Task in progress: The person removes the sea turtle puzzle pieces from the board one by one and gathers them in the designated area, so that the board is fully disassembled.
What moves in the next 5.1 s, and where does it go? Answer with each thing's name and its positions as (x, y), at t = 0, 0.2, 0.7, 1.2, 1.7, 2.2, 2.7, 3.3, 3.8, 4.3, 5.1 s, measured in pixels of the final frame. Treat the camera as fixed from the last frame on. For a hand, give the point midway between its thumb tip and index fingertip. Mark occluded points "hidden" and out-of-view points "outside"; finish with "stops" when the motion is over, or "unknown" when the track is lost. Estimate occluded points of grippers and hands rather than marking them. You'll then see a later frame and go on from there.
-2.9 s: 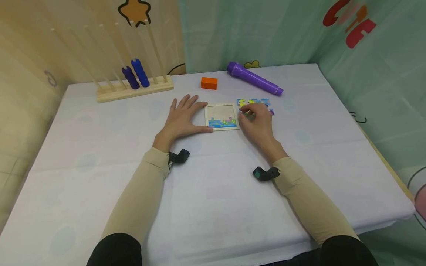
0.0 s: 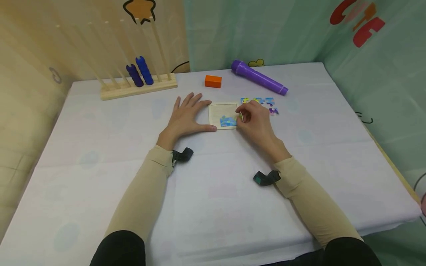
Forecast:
pink, green and blue corner puzzle piece: (242, 118) (241, 119) (242, 119) (243, 119) (243, 119) (243, 119) (242, 120) (260, 117) (274, 119) (277, 121) (278, 123)
right hand: (237, 115) (236, 117) (238, 116) (239, 117) (239, 117) (238, 117) (237, 118) (258, 113) (274, 117) (277, 119) (236, 116)

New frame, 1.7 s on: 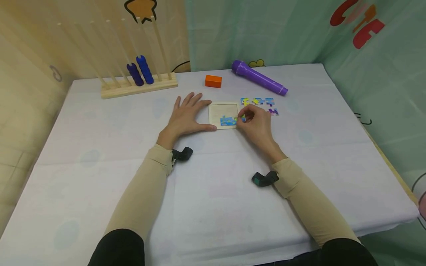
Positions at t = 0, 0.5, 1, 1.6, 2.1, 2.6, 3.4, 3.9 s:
pink, green and blue corner puzzle piece: (243, 119) (243, 119) (242, 120) (260, 117) (274, 119) (276, 122) stops
right hand: (239, 117) (238, 117) (237, 118) (258, 113) (274, 118) (277, 120) (236, 116) (227, 121)

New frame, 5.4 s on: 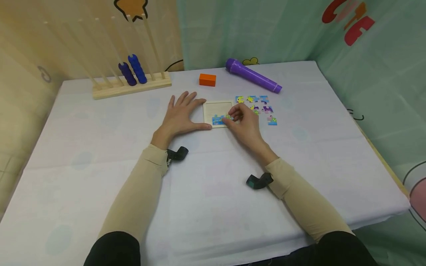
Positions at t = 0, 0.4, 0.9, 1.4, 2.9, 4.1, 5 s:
blue and green edge puzzle piece: (227, 119) (227, 117) (253, 119) (255, 121) (260, 121) stops
blue corner puzzle piece: (217, 120) (217, 120) (217, 120) (217, 120) (217, 120) (219, 118) (246, 121)
right hand: (225, 115) (231, 110) (258, 113) (257, 116) (215, 120) (216, 117) (247, 115)

